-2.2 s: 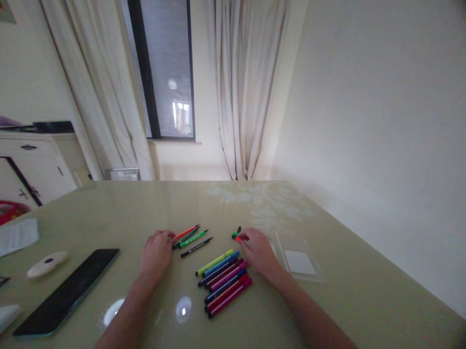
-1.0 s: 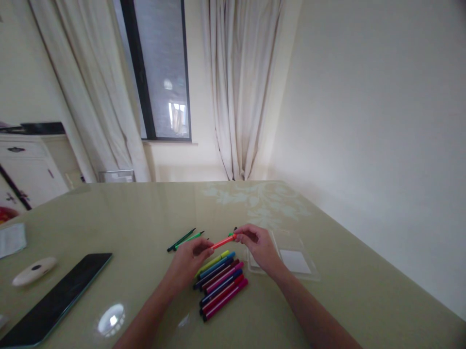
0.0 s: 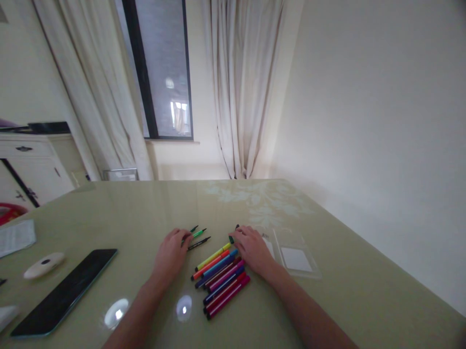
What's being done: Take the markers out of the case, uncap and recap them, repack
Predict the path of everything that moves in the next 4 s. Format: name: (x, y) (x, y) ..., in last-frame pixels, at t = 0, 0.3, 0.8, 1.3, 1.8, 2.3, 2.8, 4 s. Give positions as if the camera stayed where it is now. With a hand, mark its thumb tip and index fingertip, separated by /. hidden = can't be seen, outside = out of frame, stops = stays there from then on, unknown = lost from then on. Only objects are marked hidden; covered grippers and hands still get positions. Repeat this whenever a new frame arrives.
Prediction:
dark green marker: (191, 232) (188, 235) (184, 232) (213, 234) (221, 236) (223, 241) (212, 245) (212, 245)
bright green marker: (197, 234) (197, 234) (197, 234) (197, 234) (197, 234) (197, 234) (196, 236) (221, 236)
dark green marker cap: (232, 239) (234, 242) (238, 232) (238, 227) (234, 231) (234, 239) (223, 238) (223, 238)
left hand: (189, 236)/(191, 239) (177, 236)/(179, 241) (173, 236)/(177, 238) (206, 238)/(209, 236) (213, 239)/(217, 239) (216, 242)/(219, 244) (197, 239)/(199, 242) (212, 240)/(217, 239)
right hand: (236, 240)/(230, 237) (235, 242)/(232, 247) (239, 231)/(237, 227) (240, 226)/(240, 223) (236, 232)/(236, 229) (234, 241)/(232, 238) (241, 238)/(238, 241) (237, 232)/(234, 231)

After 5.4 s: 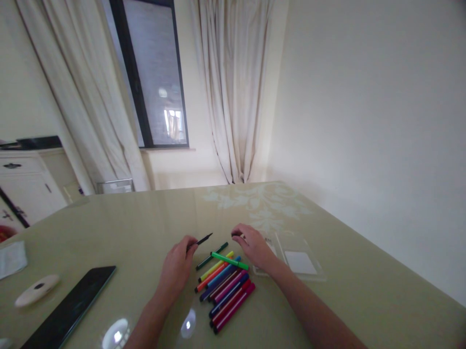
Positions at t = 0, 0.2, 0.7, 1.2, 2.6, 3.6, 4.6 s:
orange marker: (214, 274) (214, 274) (214, 274) (214, 274) (214, 274) (229, 262) (224, 258)
dark green marker: (212, 256) (212, 256) (212, 256) (212, 256) hidden (221, 247) (218, 245)
bright green marker: (229, 261) (229, 261) (229, 261) (229, 261) (234, 261) (225, 249) (220, 249)
black marker: (201, 241) (211, 244) (216, 245) (213, 244) (238, 238) hidden hidden
magenta marker: (235, 308) (235, 308) (235, 308) (235, 308) (235, 308) (243, 299) (224, 295)
bunch of coloured markers: (226, 286) (226, 286) (226, 286) (226, 286) (226, 286) (233, 275) (227, 274)
black marker cap: (236, 235) (234, 233) (232, 237) (237, 231) (251, 228) hidden hidden
left hand: (197, 245)/(199, 246) (208, 245)/(210, 246) (210, 247)/(212, 248) (209, 246)/(211, 246) (218, 257)/(225, 253) (244, 278)/(228, 249) (215, 251)/(205, 241)
right hand: (235, 236)/(232, 237) (231, 235)/(229, 235) (230, 239)/(227, 237) (234, 235)/(233, 231) (252, 224)/(252, 223) (239, 242)/(230, 242) (249, 246)/(245, 242)

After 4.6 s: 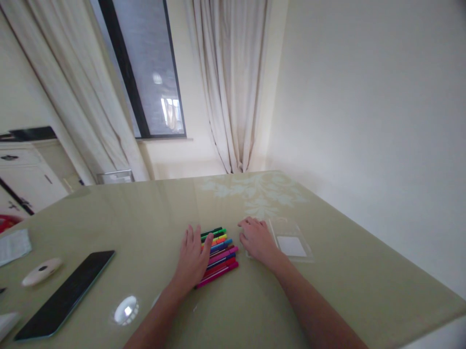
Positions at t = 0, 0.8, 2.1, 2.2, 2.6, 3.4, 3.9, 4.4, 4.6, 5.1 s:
orange marker: (217, 242) (225, 240) (189, 230) stops
dark green marker: (211, 231) (216, 230) (187, 221) stops
bright green marker: (215, 235) (218, 233) (188, 224) stops
magenta marker: (217, 275) hidden (201, 248) (202, 251) (203, 251) (223, 249) (228, 244) (235, 244) (233, 247) (233, 252)
bunch of coloured markers: (218, 257) (224, 248) (184, 237) stops
clear plastic marker case: (281, 240) (279, 240) (253, 251) (253, 251) (257, 251) (256, 251) (256, 251) (257, 251) (258, 251) (260, 248)
left hand: (210, 237)/(201, 228) (237, 249)/(218, 229) (198, 248)/(198, 250) (198, 252)/(198, 254) (209, 232)/(210, 235) (217, 233)/(218, 226) (219, 234)/(219, 231) (233, 286)/(228, 248) (234, 283)/(229, 249) (234, 280)/(230, 255)
right hand: (243, 232)/(239, 228) (250, 225)/(244, 220) (254, 226)/(253, 227) (254, 226)/(251, 226) (252, 222)/(249, 221) (221, 241)/(218, 229) (226, 237)/(225, 221) (233, 235)/(232, 223) (230, 238)/(229, 225) (231, 242)/(228, 230)

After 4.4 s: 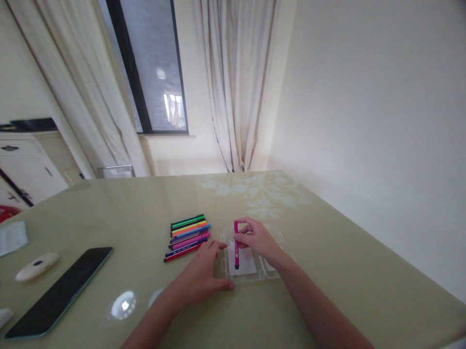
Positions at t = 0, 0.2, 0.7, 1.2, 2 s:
magenta marker: (237, 245) (234, 248) (234, 253) stops
left hand: (234, 290)/(229, 250) (235, 286)/(230, 250) (234, 283)/(231, 257) (234, 282)/(233, 262) (200, 250)/(197, 253)
right hand: (234, 236)/(234, 223) (231, 239)/(230, 226) (233, 243)/(229, 230) (231, 244)/(229, 243) (234, 233)/(234, 235)

